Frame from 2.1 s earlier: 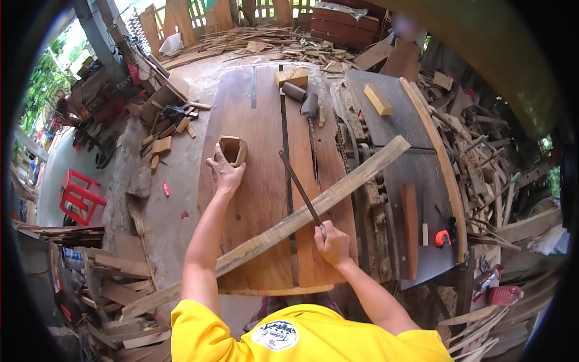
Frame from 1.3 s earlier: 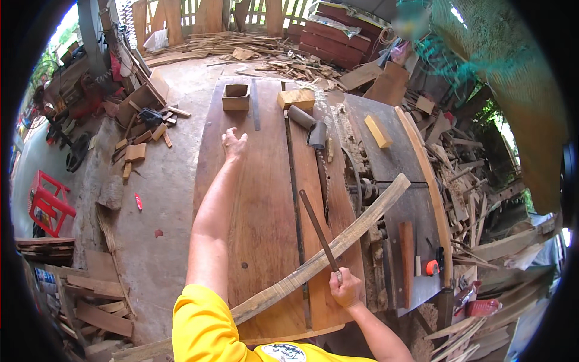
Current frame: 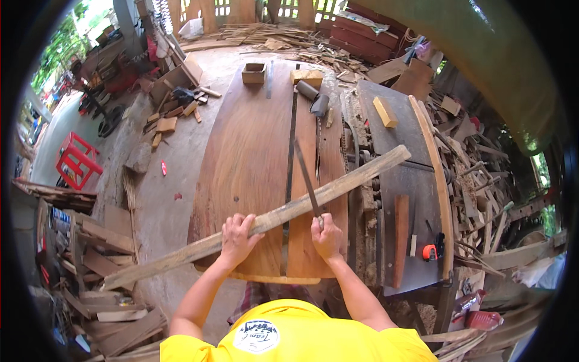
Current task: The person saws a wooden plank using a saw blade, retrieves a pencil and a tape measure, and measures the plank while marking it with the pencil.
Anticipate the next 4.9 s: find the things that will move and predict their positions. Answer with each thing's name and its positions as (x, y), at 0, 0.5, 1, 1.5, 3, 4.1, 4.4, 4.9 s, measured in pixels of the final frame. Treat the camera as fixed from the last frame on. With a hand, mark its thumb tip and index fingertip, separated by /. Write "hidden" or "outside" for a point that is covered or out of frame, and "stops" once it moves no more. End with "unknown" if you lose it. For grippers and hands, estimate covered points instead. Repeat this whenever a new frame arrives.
long pale wooden plank: (258, 225) (246, 223) (245, 224) (243, 226) (267, 211) (260, 217) (257, 220) (254, 221)
saw blade with wrapped handle: (309, 186) (290, 201) (292, 213) (293, 219) (283, 208) (286, 208) (276, 183) (276, 191)
left hand: (261, 236)/(254, 218) (270, 210)/(261, 203) (279, 204)/(271, 198) (278, 205)/(270, 202) stops
right hand: (315, 219)/(320, 220) (305, 232)/(311, 231) (306, 243)/(313, 243) (305, 247)/(310, 241) (299, 240)/(301, 237) (301, 243)/(305, 240) (292, 221)/(297, 219) (292, 222)/(298, 220)

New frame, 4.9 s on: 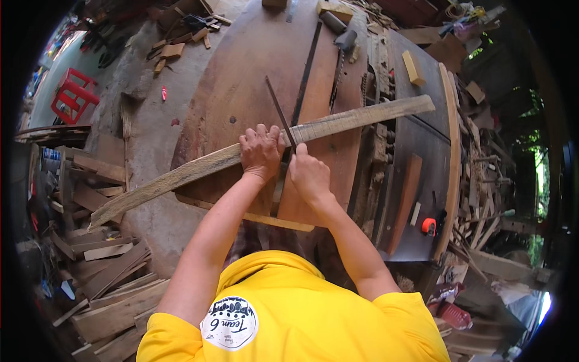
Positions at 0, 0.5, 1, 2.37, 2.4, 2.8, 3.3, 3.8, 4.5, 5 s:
long pale wooden plank: (252, 150) (273, 133) (280, 126) (267, 132) (267, 132) (257, 136) (222, 145) (222, 145) (208, 151) (209, 152)
saw blade with wrapped handle: (283, 119) (300, 136) (300, 136) (300, 136) (300, 136) (300, 136) (300, 136) (300, 136) (294, 119) (273, 142)
orange tape measure: (429, 225) (429, 225) (416, 224) (423, 229) (423, 229) (423, 229) (423, 229) hidden hidden hidden
left hand: (280, 136)/(272, 136) (272, 132)/(264, 128) (268, 130)/(262, 126) (270, 131)/(262, 127) (270, 131)/(263, 127) (275, 129)/(269, 124) (274, 176)/(257, 159) (275, 188)/(262, 170) (281, 138)/(268, 120) (283, 137)/(269, 122)
right hand: (295, 158)/(302, 157) (363, 172)/(375, 166) (411, 224)/(423, 220) (405, 209)/(420, 204) (402, 210)/(418, 204) (397, 212)/(414, 202) (406, 198)/(419, 189) (345, 153)/(352, 146) (315, 129)/(321, 137) (301, 168)/(308, 166)

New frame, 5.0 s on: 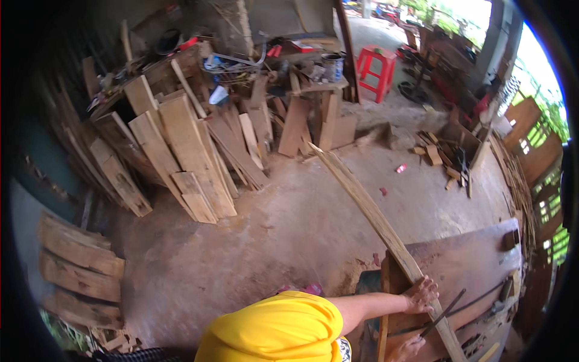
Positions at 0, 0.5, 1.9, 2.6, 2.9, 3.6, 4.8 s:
long pale wooden plank: (407, 263) (403, 263) (401, 236) stops
saw blade with wrapped handle: (442, 316) (430, 323) hidden hidden hidden hidden hidden
dark baseball cap: (168, 41) (168, 41) (168, 41) (168, 41) (168, 41) (156, 29) (161, 45)
left hand: (432, 312)/(436, 297) (429, 311)/(433, 297) (269, 224)/(271, 222) (208, 102)/(208, 104) (175, 66)/(175, 69) (151, 43)/(153, 45) (187, 54)/(185, 52)
right hand: (418, 335)/(417, 338) (409, 337)/(412, 343) (403, 278)/(415, 280) (316, 129)/(322, 128) (288, 100)/(292, 99) (283, 104)/(286, 105) (274, 113)/(277, 113)

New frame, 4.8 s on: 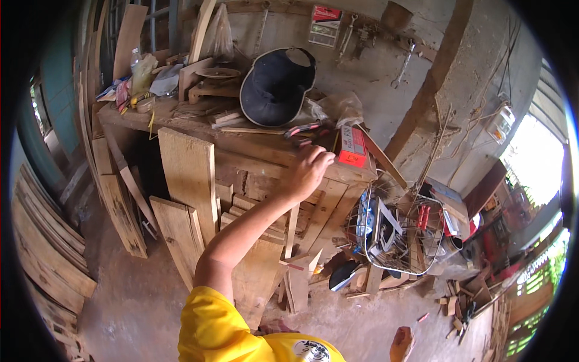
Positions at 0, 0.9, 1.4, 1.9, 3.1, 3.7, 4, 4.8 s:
yellow pencil: (336, 141) (336, 141) (336, 142) (356, 214) hidden hidden hidden hidden
left hand: (332, 163)/(332, 157) (336, 164)/(335, 148) (334, 161)/(333, 153) (339, 212)/(344, 207) outside outside unknown
right hand: (399, 332)/(399, 328) (389, 337)/(390, 336) (383, 349)/(383, 348) outside unknown

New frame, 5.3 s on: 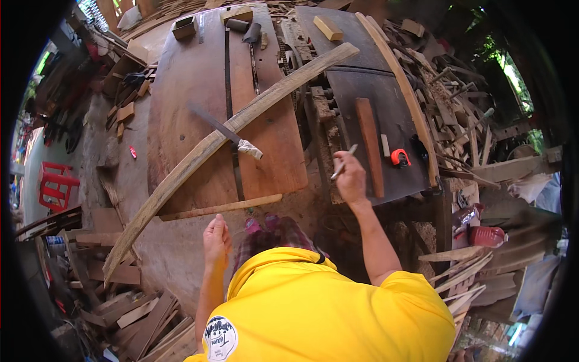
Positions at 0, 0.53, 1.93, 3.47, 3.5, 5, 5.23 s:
orange tape measure: (400, 157) (400, 156) (214, 209) (154, 244) (154, 245) (144, 231) (149, 235)
yellow pencil: (344, 162) (409, 158) (256, 174) (188, 201) (187, 202) (178, 194) (180, 192)
left hand: (218, 216)/(223, 230) (240, 220)/(242, 227) (250, 209)/(230, 189) (191, 236)/(176, 218) (192, 236)/(176, 219) (189, 226)/(157, 200) (193, 230)/(182, 216)
right hand: (337, 160)/(338, 153) (395, 162)/(407, 155) (245, 181)/(244, 184) (182, 216)/(182, 213) (182, 217)/(182, 214) (177, 216)/(179, 212) (181, 199)/(183, 198)

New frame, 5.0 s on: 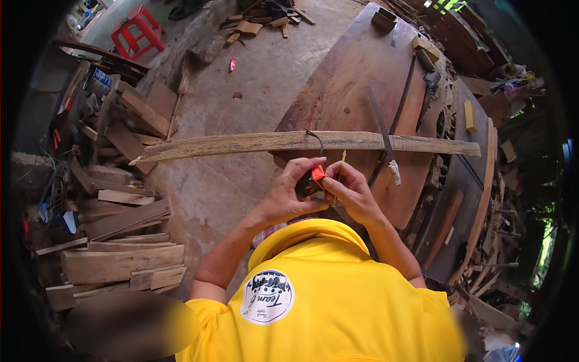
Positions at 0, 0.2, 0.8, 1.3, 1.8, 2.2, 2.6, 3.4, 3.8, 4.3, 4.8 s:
orange tape measure: (312, 180) (305, 184) (278, 194) (286, 199) (281, 191) (273, 194) (256, 192) (204, 179) (246, 160) (277, 147) (282, 148)
yellow pencil: (342, 166) (352, 169) hidden hidden (391, 157) (383, 166) (371, 167) (331, 169) (398, 171) (411, 171) (392, 168)
left hand: (324, 198)/(304, 147) (314, 200)/(308, 177) (290, 193)/(289, 191) (299, 197)/(300, 192) (294, 188)/(290, 188) (287, 188)/(282, 187) (272, 192)/(269, 185) (209, 192)/(220, 177) (257, 172)/(262, 156) (290, 158)/(289, 146) (292, 159)/(293, 148)
right hand: (326, 182)/(326, 179) (350, 175)/(347, 174) (370, 145)/(366, 145) (395, 137)/(393, 139) (393, 139)/(386, 139) (384, 150)/(380, 152) (368, 151)/(366, 152) (319, 156)/(319, 161) (390, 170)/(394, 168) (398, 161)/(408, 166) (381, 164)/(392, 164)

